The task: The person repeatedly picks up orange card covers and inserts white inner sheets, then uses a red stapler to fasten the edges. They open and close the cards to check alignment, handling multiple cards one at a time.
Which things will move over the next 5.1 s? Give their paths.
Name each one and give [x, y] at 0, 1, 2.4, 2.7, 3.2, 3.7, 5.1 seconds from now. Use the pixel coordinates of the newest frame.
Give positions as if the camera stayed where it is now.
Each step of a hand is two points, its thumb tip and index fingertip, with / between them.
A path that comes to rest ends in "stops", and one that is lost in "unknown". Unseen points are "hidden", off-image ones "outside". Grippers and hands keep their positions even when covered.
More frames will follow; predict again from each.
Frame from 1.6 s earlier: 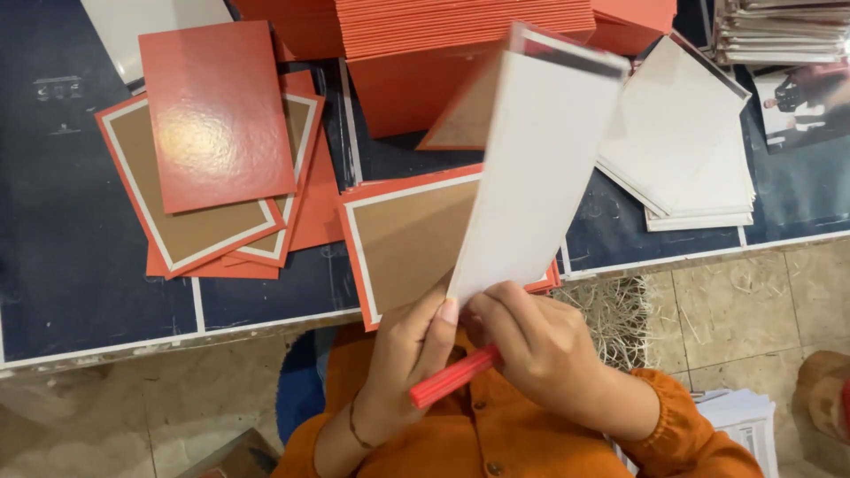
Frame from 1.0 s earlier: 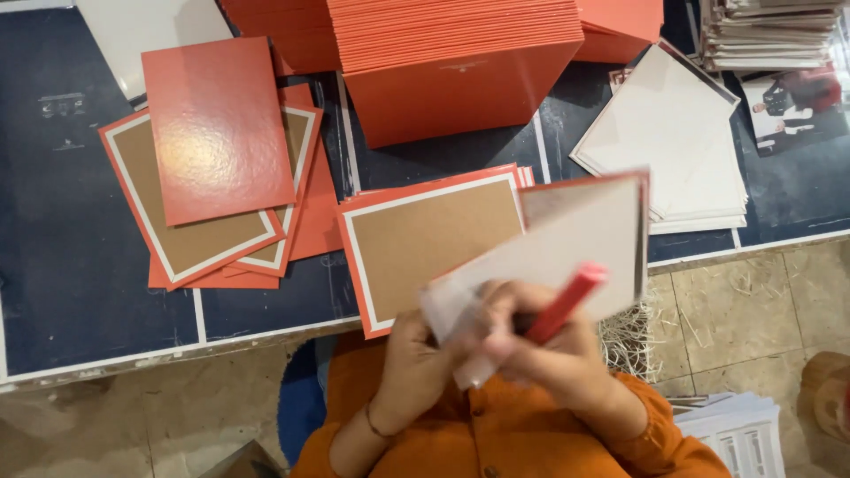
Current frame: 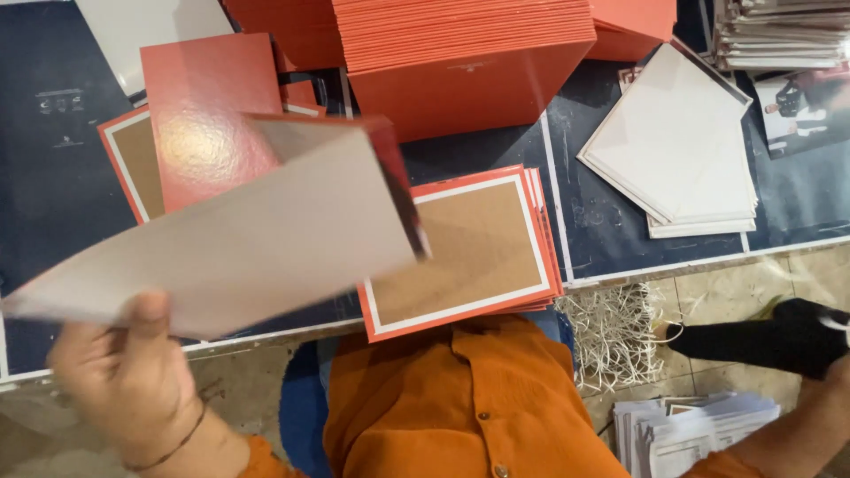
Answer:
folded white inner sheet with wedding photos: [246, 236] [565, 364] [450, 275] [451, 265] [453, 268] [449, 252] [449, 250]
slim red hand tool: [771, 310] [728, 309] [581, 254] [548, 243] [551, 251] [545, 244] [547, 241]
orange card cover with brown inside: [458, 252] [444, 241] [443, 211] hidden hidden hidden hidden
left hand: [154, 297]/[147, 308] [449, 276]/[442, 228] [365, 275]/[361, 289] [366, 266]/[351, 281] [371, 263]/[358, 285] [362, 247]/[355, 266] [370, 250]/[357, 268]
right hand: [807, 325]/[825, 309] [675, 315]/[666, 298] [550, 253]/[566, 217] [538, 240]/[543, 204] [538, 243]/[543, 216] [548, 240]/[543, 204] [550, 238]/[538, 203]

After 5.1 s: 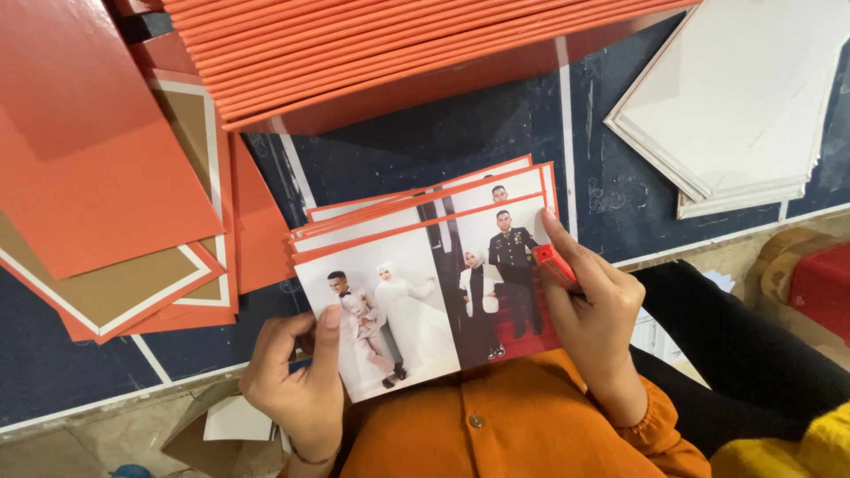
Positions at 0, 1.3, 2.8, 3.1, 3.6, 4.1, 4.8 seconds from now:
slim red hand tool: [556, 268] [562, 261] [610, 254] [609, 270] [585, 264] [570, 260] [555, 302]
left hand: [334, 310]/[323, 325] [322, 308]/[323, 331] [326, 294]/[318, 314] [320, 290]/[315, 314] [318, 294]/[316, 317] [319, 294]/[315, 319] [325, 321]/[308, 329]
right hand: [560, 257]/[549, 220] [542, 246]/[553, 216] [551, 286]/[565, 218] [552, 304]/[560, 280] [547, 302]/[556, 297] [548, 298]/[556, 297] [542, 303]/[542, 294]

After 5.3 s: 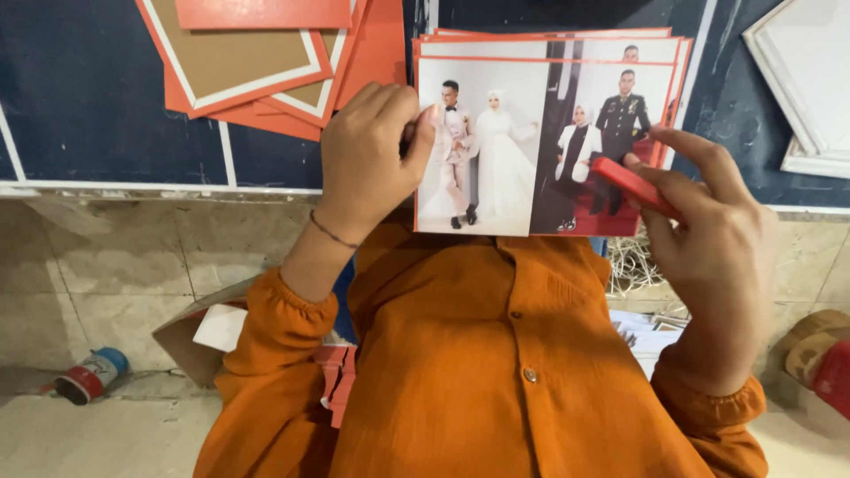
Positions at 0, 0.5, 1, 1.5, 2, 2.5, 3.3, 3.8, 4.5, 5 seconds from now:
folded white inner sheet with wedding photos: [538, 149] [571, 146] [626, 168] [601, 163] [588, 174] [527, 270] [532, 227] [544, 232] [534, 295] [541, 320]
slim red hand tool: [637, 187] [598, 184] [659, 186] [663, 152] [708, 144] [712, 184] [787, 157] [772, 249] [747, 385] [723, 362]
orange card cover with brown inside: hidden [472, 106] [472, 106] [472, 106] [472, 106] [547, 145] [544, 139] stops
left hand: [428, 106]/[403, 138] [506, 120]/[486, 157] [633, 178]/[598, 195] [590, 168]/[625, 149] [535, 110]/[546, 120] [560, 203]/[609, 148] [548, 162]/[622, 138] [572, 207]/[622, 137] [574, 200]/[628, 135] [560, 242]/[624, 137]
right hand: [657, 194]/[635, 174] [626, 182]/[610, 142] [663, 179]/[658, 156] [624, 120]/[658, 48] [682, 149]/[675, 89] [685, 164]/[677, 125] [679, 174]/[743, 126] [703, 203]/[696, 199] [681, 352]/[675, 352] [693, 300]/[666, 292]

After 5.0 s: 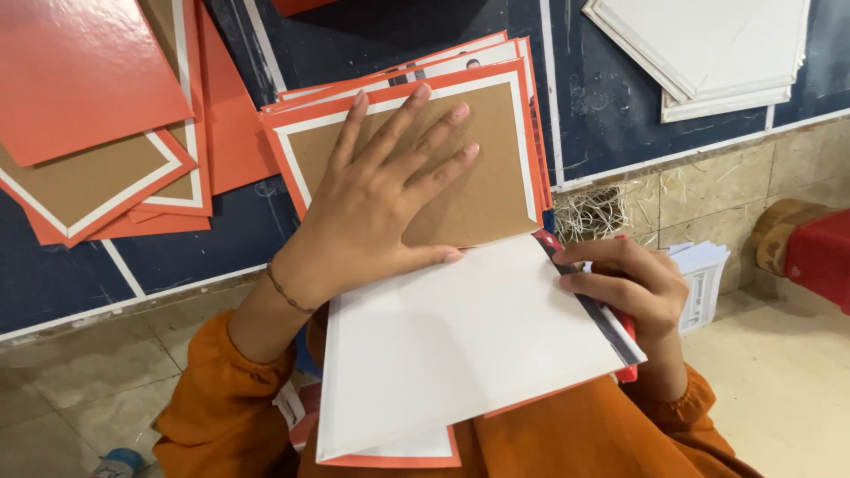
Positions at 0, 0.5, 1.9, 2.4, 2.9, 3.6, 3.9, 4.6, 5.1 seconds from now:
folded white inner sheet with wedding photos: [458, 343] [461, 339] hidden hidden [612, 267] [412, 218] [408, 183] [408, 175] [411, 172]
slim red hand tool: [624, 339] [611, 322] hidden hidden hidden [579, 211] [561, 172] [559, 166] [559, 162]
orange card cover with brown inside: [409, 166] [410, 166] [409, 171] [411, 166] [407, 173] [397, 129] hidden hidden hidden
left hand: [464, 256]/[482, 146] [468, 244]/[477, 153] [525, 249]/[511, 129] [536, 229]/[547, 131] [490, 167]/[509, 138] [298, 231]/[282, 246] [289, 197]/[281, 227] [297, 185]/[282, 209] [299, 182]/[286, 206]
right hand: [584, 286]/[565, 281] [573, 263]/[566, 268] unknown

